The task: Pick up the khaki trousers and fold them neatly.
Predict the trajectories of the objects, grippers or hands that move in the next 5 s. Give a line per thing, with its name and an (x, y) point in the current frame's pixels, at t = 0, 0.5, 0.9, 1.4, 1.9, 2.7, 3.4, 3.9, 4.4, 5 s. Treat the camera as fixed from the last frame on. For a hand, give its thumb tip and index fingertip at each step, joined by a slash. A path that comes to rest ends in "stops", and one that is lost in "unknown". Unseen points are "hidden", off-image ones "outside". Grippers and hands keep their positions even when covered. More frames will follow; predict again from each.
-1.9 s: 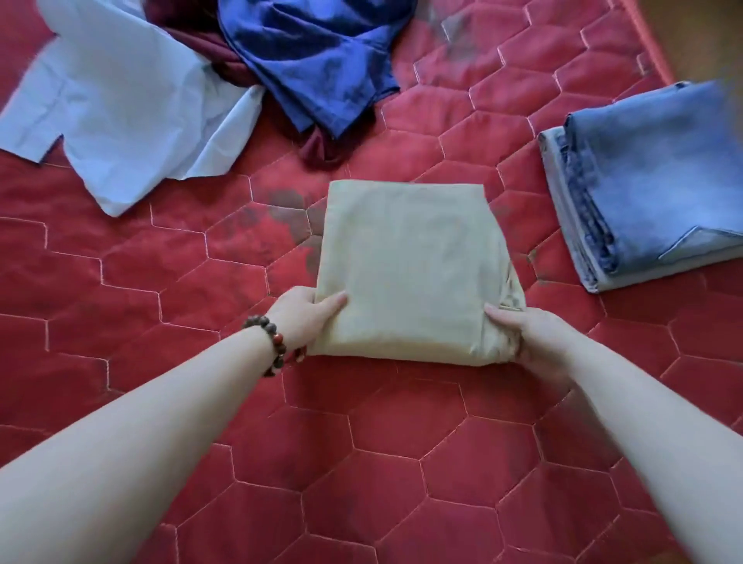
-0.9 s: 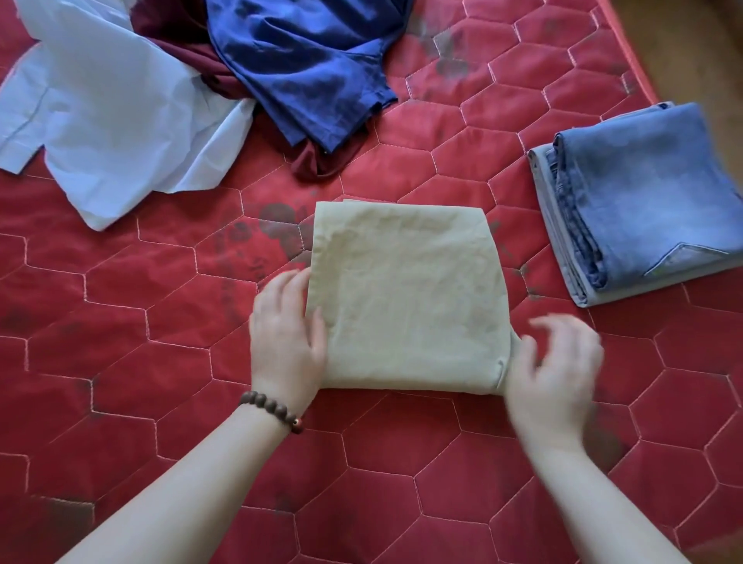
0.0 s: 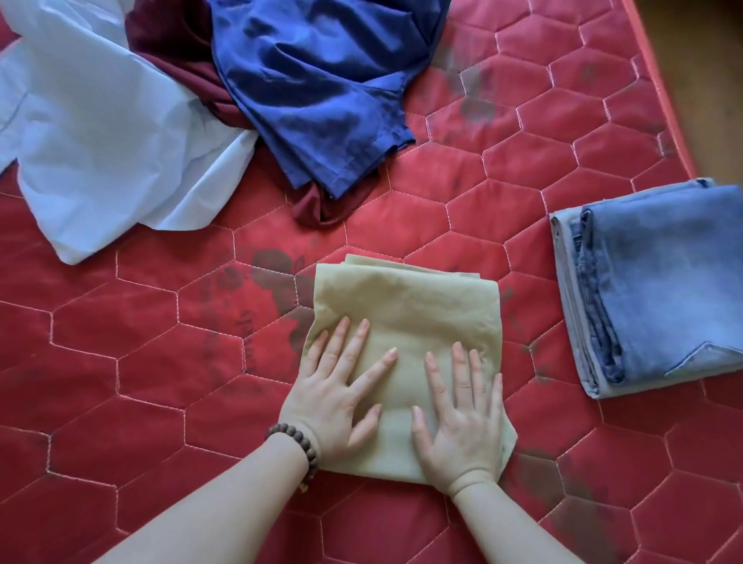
khaki trousers: (406, 366) (406, 366) (406, 366) (404, 372) (450, 344) (379, 333) (379, 333) (407, 302) (439, 267) (559, 264)
stack of folded jeans: (664, 285) (664, 285) (664, 285) (664, 285) (664, 285) (662, 288) (579, 316) (473, 348) (576, 337) (698, 316)
left hand: (376, 403)/(389, 346) (380, 398)/(389, 336) (395, 320)/(397, 276) (366, 352)/(348, 301) (425, 353)/(387, 306) (641, 298)/(601, 243) (537, 334)/(489, 258) (430, 369)/(361, 308) (541, 355)/(480, 285) (663, 352)/(603, 289)
right hand: (417, 406)/(433, 351) (425, 393)/(427, 356) (404, 324)/(415, 279) (434, 345)/(470, 303) (487, 324)/(492, 274) (702, 283)/(730, 230) (631, 313)/(672, 241) (522, 346)/(569, 285) (618, 336)/(650, 281) outside

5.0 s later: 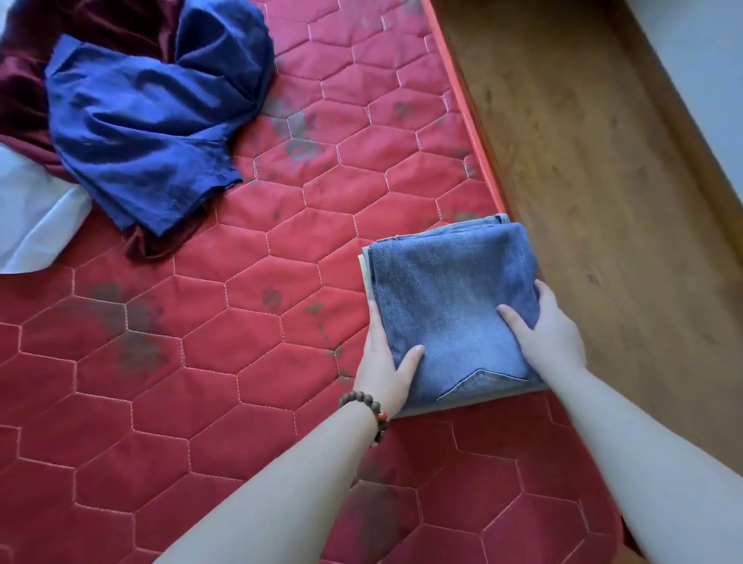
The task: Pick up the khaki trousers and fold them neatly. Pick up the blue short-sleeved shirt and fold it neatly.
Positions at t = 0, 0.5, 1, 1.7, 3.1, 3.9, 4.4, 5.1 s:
khaki trousers: (365, 277) (366, 316) stops
blue short-sleeved shirt: (151, 122) (151, 122) (151, 122) (151, 122) (69, 183) (43, 253) outside hidden
white shirt: (32, 215) (32, 215) (32, 215) (32, 215) outside outside stops
maroon shirt: (52, 35) (52, 35) (52, 35) (52, 35) outside outside stops
left hand: (418, 348)/(371, 298) (332, 348)/(300, 296) unknown
right hand: (501, 306)/(535, 281) (500, 327)/(531, 283) outside outside (53, 289)/(28, 261) outside outside unknown

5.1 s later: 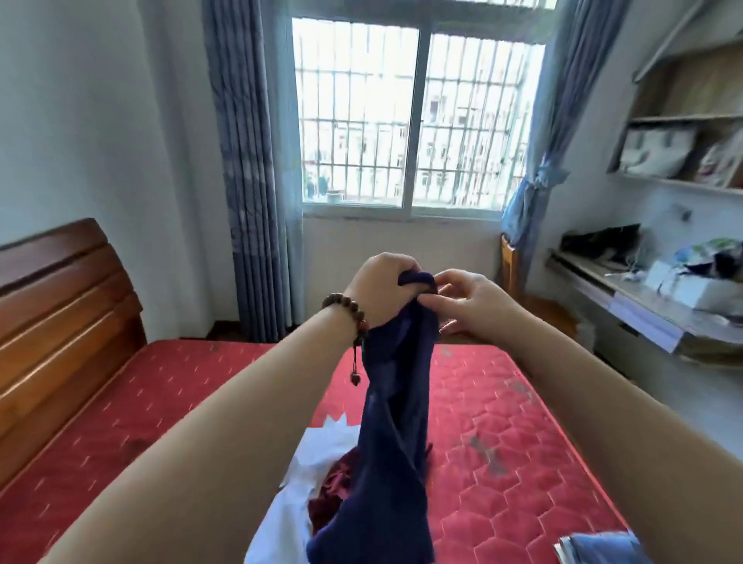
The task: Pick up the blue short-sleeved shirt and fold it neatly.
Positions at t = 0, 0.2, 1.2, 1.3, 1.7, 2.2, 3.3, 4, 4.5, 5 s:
blue short-sleeved shirt: (392, 448) (415, 433) (511, 442) (516, 440) (489, 416) (504, 456) (476, 516) (495, 504) (530, 502) (547, 476)
left hand: (422, 285)/(419, 289) (478, 244)/(461, 238) (509, 278)/(488, 280) (464, 315)/(460, 306) (434, 216)/(425, 229) (452, 282)/(448, 300) (556, 284)/(539, 305) (520, 346)/(513, 318) (527, 383)/(489, 365) (466, 369)/(469, 377)
right hand: (419, 298)/(422, 294) (475, 261)/(468, 266) (633, 244)/(638, 249) (649, 231)/(658, 237) (684, 177)/(695, 188) (642, 253)/(639, 268) (542, 277)/(539, 299) (556, 329)/(561, 317) (563, 313)/(570, 301) (639, 302)/(630, 296)

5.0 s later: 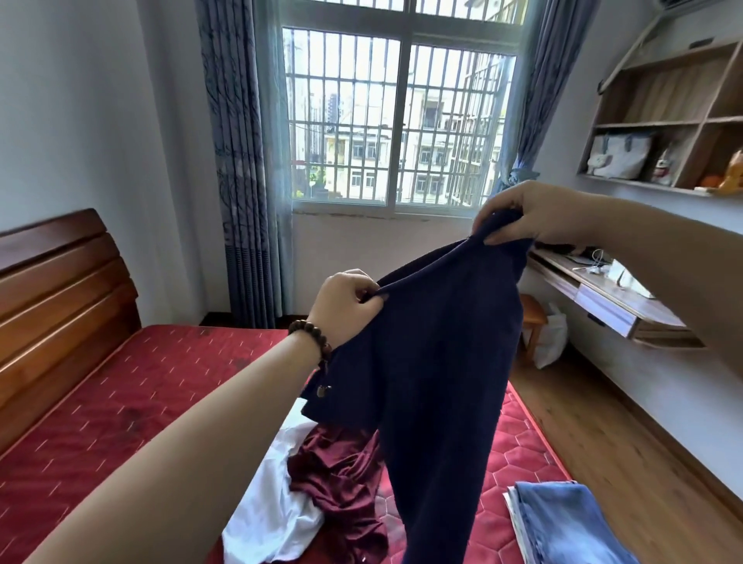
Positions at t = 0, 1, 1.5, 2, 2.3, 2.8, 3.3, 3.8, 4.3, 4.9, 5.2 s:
blue short-sleeved shirt: (441, 378) (408, 392) (435, 377) (439, 378) (408, 377) (404, 443) outside outside outside (458, 557) (452, 540)
left hand: (381, 297)/(383, 303) (375, 290)/(365, 293) (393, 376)/(384, 378) (336, 322)/(331, 322) (314, 291)/(313, 291) (287, 341)/(289, 342) (287, 474)/(289, 471) outside (368, 547)/(373, 548) (375, 505)/(377, 506) (373, 492)/(372, 489)
right hand: (482, 241)/(470, 234) (480, 231)/(484, 223) (470, 228)/(455, 222) (544, 239)/(531, 229) (544, 236)/(530, 228) (530, 299)/(516, 290) (667, 435)/(648, 413) (705, 505)/(697, 489) (522, 474)/(520, 471) (475, 458)/(473, 457) (464, 453)/(461, 443)

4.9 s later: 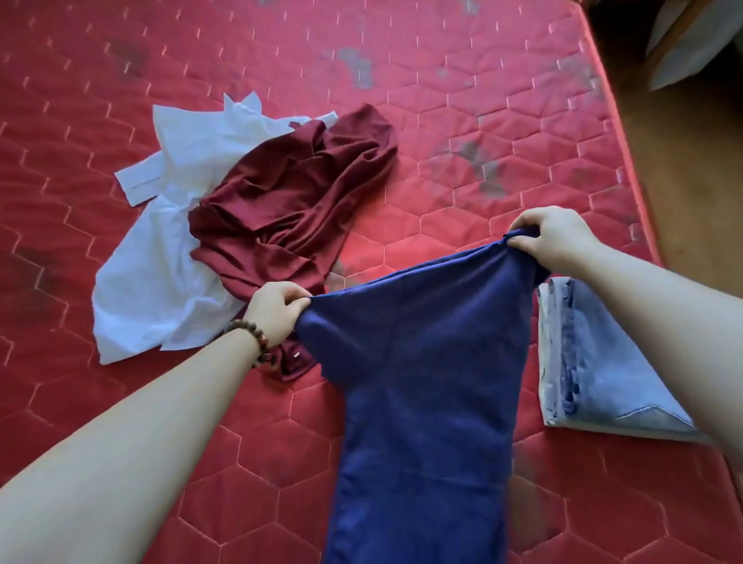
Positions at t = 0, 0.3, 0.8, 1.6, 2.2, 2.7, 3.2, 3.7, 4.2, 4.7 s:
blue short-sleeved shirt: (430, 395) (431, 351) (434, 348) (436, 337) (431, 370) stops
left hand: (304, 302)/(310, 303) (318, 275)/(320, 268) (410, 307)/(405, 277) (379, 252)/(371, 238) (404, 326)/(389, 291) (414, 421)/(398, 380) (378, 484)/(368, 436) outside/(361, 513) outside/(353, 557) outside/(400, 528)
right hand: (510, 240)/(507, 237) (490, 223)/(490, 205) (442, 286)/(445, 256) (488, 235)/(496, 234) (461, 327)/(472, 306) (463, 408)/(481, 380) (469, 509)/(492, 479) outside/(485, 542) outside outside/(451, 538)

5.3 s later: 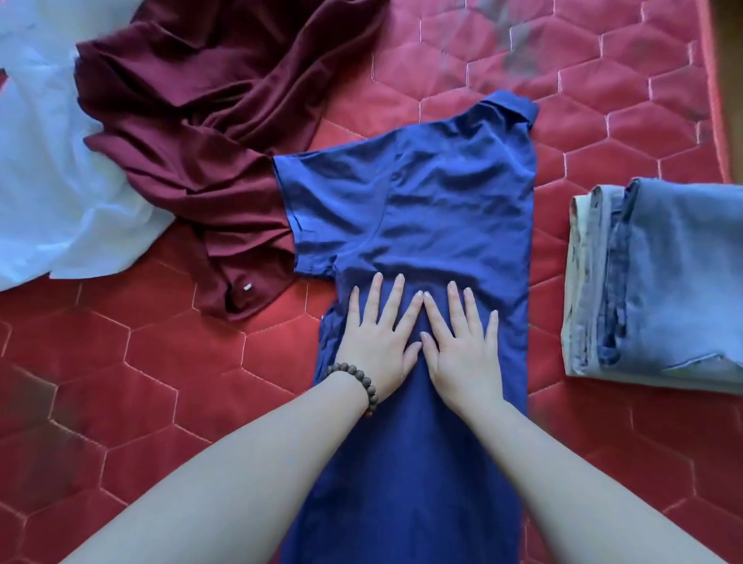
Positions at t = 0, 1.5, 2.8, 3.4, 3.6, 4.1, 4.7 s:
blue short-sleeved shirt: (424, 326) (440, 301) (451, 302) stops
left hand: (417, 338)/(413, 292) (390, 311)/(380, 265) (386, 260)/(387, 229) (409, 276)/(400, 236) (409, 274)/(402, 225) (407, 274)/(402, 225) (418, 288)/(415, 236)
right hand: (426, 336)/(432, 297) (418, 179)/(402, 185) (396, 225)/(380, 203) (395, 201)/(372, 176) (404, 183)/(392, 156) (466, 156)/(469, 125) (436, 328)/(448, 288)

